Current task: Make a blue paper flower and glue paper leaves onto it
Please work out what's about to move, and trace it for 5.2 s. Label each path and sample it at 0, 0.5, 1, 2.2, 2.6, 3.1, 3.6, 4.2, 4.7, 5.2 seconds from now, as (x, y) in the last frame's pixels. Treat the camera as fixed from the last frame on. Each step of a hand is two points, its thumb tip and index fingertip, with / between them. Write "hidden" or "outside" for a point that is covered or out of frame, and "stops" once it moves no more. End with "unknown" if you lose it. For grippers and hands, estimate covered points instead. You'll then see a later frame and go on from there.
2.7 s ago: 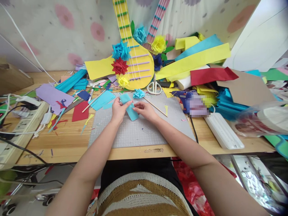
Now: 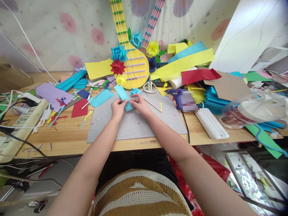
light blue paper strip: (125, 99) (124, 99) (124, 99) (124, 100) (124, 102) (129, 110) (130, 108) (128, 103) (127, 104) (129, 108)
left hand: (129, 100)/(127, 101) (129, 101)/(127, 102) (128, 101)/(125, 101) (127, 100)/(126, 100) (128, 101)/(127, 102) (134, 110)/(132, 109) (135, 108)/(132, 109) (132, 103)/(130, 104) (131, 104)/(129, 104) (131, 103)/(128, 104)
right hand: (129, 101)/(131, 97) (128, 105)/(131, 106) (128, 106)/(131, 106) (128, 106)/(131, 102) (128, 106)/(131, 103) (131, 103)/(135, 99) (132, 101)/(137, 97) (129, 103)/(132, 102) (132, 104)/(128, 101) (132, 103)/(131, 102)

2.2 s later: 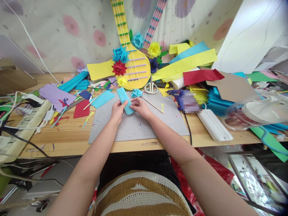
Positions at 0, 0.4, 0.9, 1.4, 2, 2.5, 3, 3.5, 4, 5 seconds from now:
light blue paper strip: (126, 101) (126, 103) (131, 111) (131, 109) (129, 104) (128, 105) (131, 109) (129, 110) stops
left hand: (128, 101)/(127, 101) (130, 102)/(128, 103) (135, 111)/(133, 110) (136, 109)/(133, 110) (133, 104)/(132, 105) (132, 105)/(130, 105) (132, 104)/(129, 105) (131, 103)/(129, 105) (130, 102)/(128, 104) (130, 102)/(126, 104)
right hand: (129, 107)/(132, 103) (129, 107)/(132, 104) (132, 104)/(136, 100) (133, 102)/(138, 98) (131, 104)/(133, 103) (133, 105)/(129, 102) (134, 104)/(132, 103) (131, 104)/(133, 104) (130, 105)/(133, 106) (127, 106)/(132, 108)

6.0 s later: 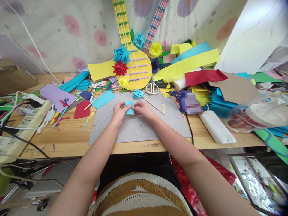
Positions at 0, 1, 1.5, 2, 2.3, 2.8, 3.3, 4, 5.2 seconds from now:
light blue paper strip: (130, 108) (129, 113) (130, 110) (129, 104) (126, 102) (128, 102) (128, 106) (124, 104) (116, 104)
white-handled scissors: (153, 86) (153, 86) (153, 86) (153, 86) (153, 86) (151, 85) (151, 88) hidden (140, 110)
left hand: (133, 104)/(127, 104) (131, 103)/(129, 106) (130, 103)/(128, 105) (132, 105)/(130, 108) (129, 103)/(127, 107) (130, 103)/(129, 105) (131, 107)/(129, 106) (127, 104)/(126, 103) (116, 104)/(117, 104)
right hand: (130, 107)/(134, 107) (129, 113)/(132, 112) (130, 110)/(133, 110) (129, 107)/(133, 108) (129, 108)/(133, 109) (153, 94)/(153, 91) (150, 92)/(156, 90) unknown

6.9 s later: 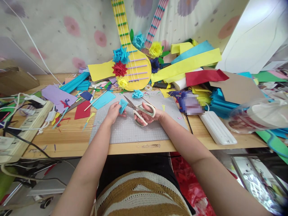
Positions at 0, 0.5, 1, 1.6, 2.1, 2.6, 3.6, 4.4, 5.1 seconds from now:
light blue paper strip: (122, 106) (124, 105) (124, 106) (124, 105) (126, 107) (130, 112) (132, 106) (132, 103) (120, 100)
white-handled scissors: (139, 110) (139, 110) (140, 110) (141, 108) (141, 107) (140, 101) (146, 100) (148, 99) (141, 111)
left hand: (123, 105)/(123, 106) (124, 104)/(125, 106) (127, 105)/(127, 106) (127, 105)/(126, 106) (129, 107)/(128, 107) (135, 112)/(133, 112) (133, 105)/(131, 105) (135, 104)/(133, 104) (123, 101)/(121, 100)
right hand: (142, 101)/(136, 119) (143, 101)/(137, 117) (144, 101)/(138, 118) (145, 101)/(143, 115) (145, 99)/(142, 113) (134, 111)/(139, 107) (136, 104)/(142, 103) (137, 102)/(143, 102) (139, 120)/(145, 115)

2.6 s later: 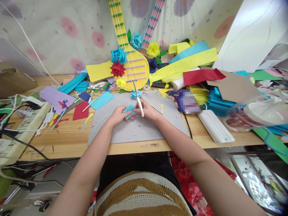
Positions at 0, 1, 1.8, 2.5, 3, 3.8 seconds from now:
light blue paper strip: (129, 112) (130, 106) (131, 103) (118, 100) (121, 102) (121, 103)
white-handled scissors: (139, 101) (144, 100) (146, 99) (140, 111) stops
left hand: (134, 112)/(132, 112) (131, 105)/(130, 105) (133, 104)/(131, 104) (121, 101)/(120, 101) (124, 103)/(121, 103) (124, 103)/(122, 102)
right hand: (132, 111)/(137, 107) (134, 104)/(140, 103) (136, 101)/(142, 102) (138, 120)/(143, 115) (136, 120)/(142, 114) (134, 118)/(140, 115)

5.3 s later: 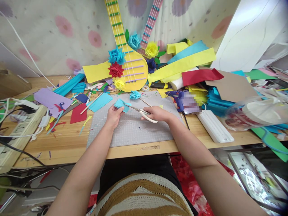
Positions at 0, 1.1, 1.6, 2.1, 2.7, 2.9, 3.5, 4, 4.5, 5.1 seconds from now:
light blue paper strip: (122, 106) (126, 108) (127, 109) (127, 110) (130, 107) (130, 107) (131, 108) (129, 106) (128, 104) (127, 103)
white-handled scissors: (142, 112) (141, 113) (143, 112) (144, 112) (142, 99) (142, 99) (137, 101) (138, 101) (134, 102) (128, 109)
left hand: (125, 107)/(121, 106) (129, 109)/(127, 107) (130, 111)/(129, 109) (130, 112)/(130, 110) (134, 109)/(133, 108) (134, 109)/(133, 108) (129, 102)/(131, 108) (128, 107)/(122, 105) (133, 108)/(132, 112) (131, 109)/(130, 110)
right hand: (141, 119)/(146, 117) (139, 119)/(144, 116) (142, 119)/(147, 116) (143, 119)/(148, 116) (135, 111)/(140, 104) (134, 109)/(140, 103) (137, 109)/(139, 104) (137, 108)/(140, 103) (135, 108)/(138, 104) (134, 111)/(134, 110)

